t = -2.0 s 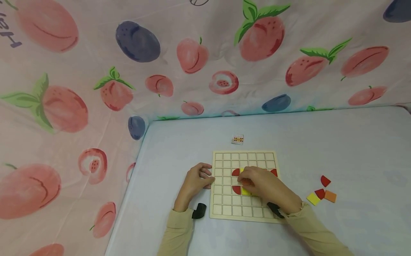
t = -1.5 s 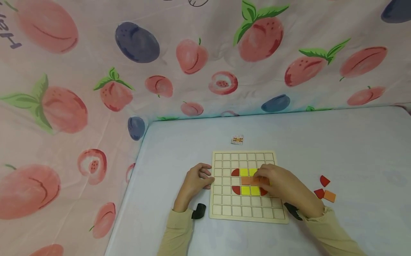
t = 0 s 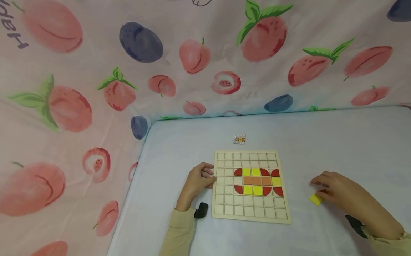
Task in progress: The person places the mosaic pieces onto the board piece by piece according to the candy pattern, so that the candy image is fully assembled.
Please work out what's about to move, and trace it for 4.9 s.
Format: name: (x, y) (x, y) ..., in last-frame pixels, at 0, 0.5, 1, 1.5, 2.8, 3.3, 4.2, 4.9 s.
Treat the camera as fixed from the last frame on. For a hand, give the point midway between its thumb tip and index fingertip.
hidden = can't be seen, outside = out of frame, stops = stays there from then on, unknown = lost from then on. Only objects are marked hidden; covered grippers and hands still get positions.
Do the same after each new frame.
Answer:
orange square mosaic tile: hidden hidden (331, 196) (329, 193) (286, 181) (266, 179) (247, 179) (238, 181)
right hand: (313, 192) (323, 196) (324, 194) (322, 192) (283, 183) (263, 180) (244, 180) (237, 181)

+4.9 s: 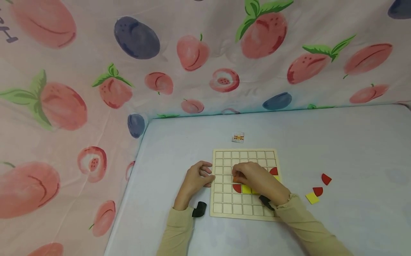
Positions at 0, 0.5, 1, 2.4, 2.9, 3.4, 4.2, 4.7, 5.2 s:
yellow square mosaic tile: (312, 198) (312, 198) (312, 198) (312, 198) (312, 198) (312, 198) (307, 198) (287, 187) (268, 180)
right hand: (235, 180) (235, 179) (237, 177) (293, 188) (306, 197) (310, 199) (308, 196) (288, 188) (268, 182)

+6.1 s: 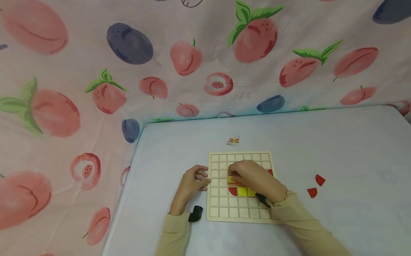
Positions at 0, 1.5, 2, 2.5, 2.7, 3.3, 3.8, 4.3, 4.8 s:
yellow square mosaic tile: (232, 180) (223, 182) stops
right hand: (231, 179) (223, 179) (232, 179) (249, 180) (257, 181) (280, 180) (295, 185) (304, 190) (312, 194)

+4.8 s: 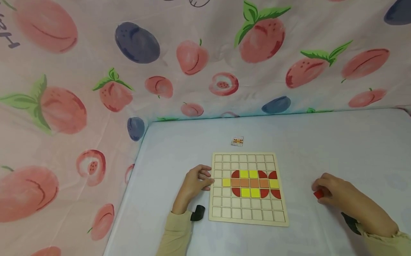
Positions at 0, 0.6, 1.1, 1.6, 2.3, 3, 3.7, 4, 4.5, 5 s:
red quarter-circle mosaic tile: (319, 194) (312, 189) (296, 184) (282, 180) (263, 175) (243, 174) (230, 173) (228, 173) stops
right hand: (317, 197) (310, 194) (295, 187) (280, 181) (262, 177) (242, 172) (228, 171) (226, 171) stops

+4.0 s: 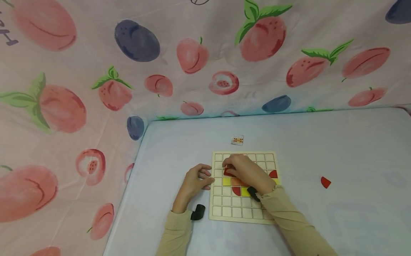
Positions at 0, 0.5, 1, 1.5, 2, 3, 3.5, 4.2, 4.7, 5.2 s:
right hand: (226, 170) (225, 172) (225, 171) (229, 169) (238, 169) (269, 167) (291, 169) (317, 176) (321, 181) (318, 182)

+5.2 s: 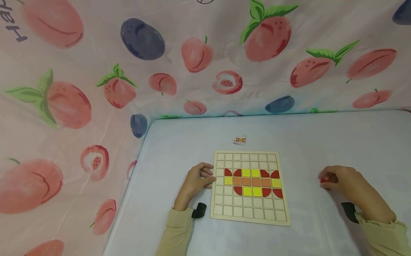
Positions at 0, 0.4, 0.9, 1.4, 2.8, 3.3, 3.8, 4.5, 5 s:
red quarter-circle mosaic tile: (325, 181) (320, 181) (304, 173) (290, 171) (255, 175) (245, 180) (234, 186) (228, 190) (227, 191)
right hand: (320, 183) (317, 184) (301, 177) (286, 174) (253, 176) (243, 179) (233, 184) (228, 189) (227, 190)

